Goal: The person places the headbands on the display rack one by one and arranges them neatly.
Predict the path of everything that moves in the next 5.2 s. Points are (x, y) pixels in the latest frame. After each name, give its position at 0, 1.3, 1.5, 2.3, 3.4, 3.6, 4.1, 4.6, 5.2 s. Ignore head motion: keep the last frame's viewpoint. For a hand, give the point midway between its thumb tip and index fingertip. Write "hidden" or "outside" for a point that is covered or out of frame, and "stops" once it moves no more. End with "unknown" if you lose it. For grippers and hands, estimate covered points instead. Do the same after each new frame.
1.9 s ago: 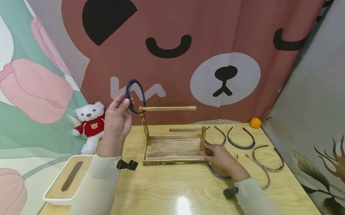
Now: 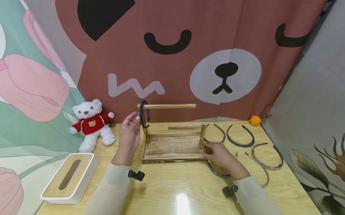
blue rhinestone headband: (216, 171) (216, 171) (216, 171) (216, 171) (217, 167) (220, 165) (231, 139) (224, 112) (206, 105)
left hand: (139, 115) (147, 151) stops
right hand: (203, 150) (203, 150) (203, 150) (206, 149) (229, 176) (232, 173) (238, 143) (228, 110) (209, 100)

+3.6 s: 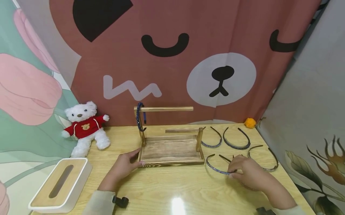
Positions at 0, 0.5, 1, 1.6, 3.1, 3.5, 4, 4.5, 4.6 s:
blue rhinestone headband: (218, 168) (229, 141) (222, 114) (204, 107) (148, 112) (145, 112) (144, 113) (144, 117) (144, 117)
right hand: (230, 175) (236, 145) (226, 113) (207, 103) (148, 113) (146, 113) (144, 113) (170, 132) (184, 140)

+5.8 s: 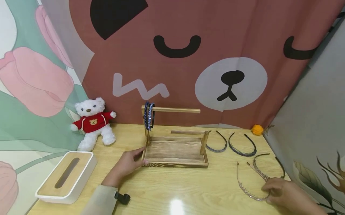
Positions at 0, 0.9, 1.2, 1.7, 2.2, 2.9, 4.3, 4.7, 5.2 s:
pale pink beaded headband: (252, 191) (224, 189) (230, 170) (237, 145) (233, 117) (202, 109) (155, 116) stops
right hand: (266, 195) (240, 193) (245, 180) (244, 152) (238, 119) (207, 109) (156, 115) (155, 115) (172, 130)

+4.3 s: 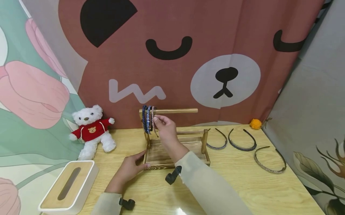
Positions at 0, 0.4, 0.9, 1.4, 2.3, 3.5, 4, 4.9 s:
brown rhinestone headband: (270, 167) (270, 167) (270, 167) (270, 167) (267, 164) (241, 170) (248, 145) (247, 115)
right hand: (154, 117) (154, 117) (171, 132) (231, 152) (273, 170) (245, 179) (257, 148) (253, 110)

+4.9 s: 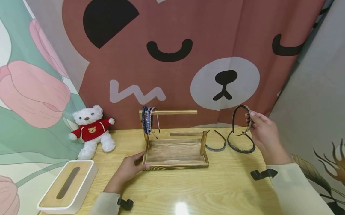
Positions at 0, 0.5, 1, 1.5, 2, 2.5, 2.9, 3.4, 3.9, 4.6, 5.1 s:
brown rhinestone headband: (245, 117) (241, 115) (209, 112) (176, 114) (162, 116) (157, 117) (157, 117) stops
dark toothed headband: (241, 148) (241, 148) (241, 148) (241, 148) (241, 148) (241, 148) (241, 148) (241, 148) (241, 148) (239, 145) (240, 160)
right hand: (252, 112) (246, 108) (214, 107) (178, 111) (163, 115) (158, 116) (158, 117) (188, 140) (241, 147) (247, 153) (247, 168)

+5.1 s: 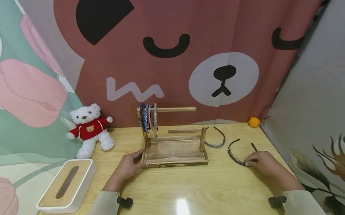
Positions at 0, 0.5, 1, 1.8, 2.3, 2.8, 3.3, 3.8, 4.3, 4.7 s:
dark toothed headband: (239, 158) (238, 166) (243, 148) (245, 116) (239, 113) (219, 110) (194, 109) (169, 113) (162, 117) (159, 117)
right hand: (247, 164) (245, 173) (249, 154) (249, 113) (245, 110) (224, 104) (198, 103) (172, 107) (163, 111) (161, 113)

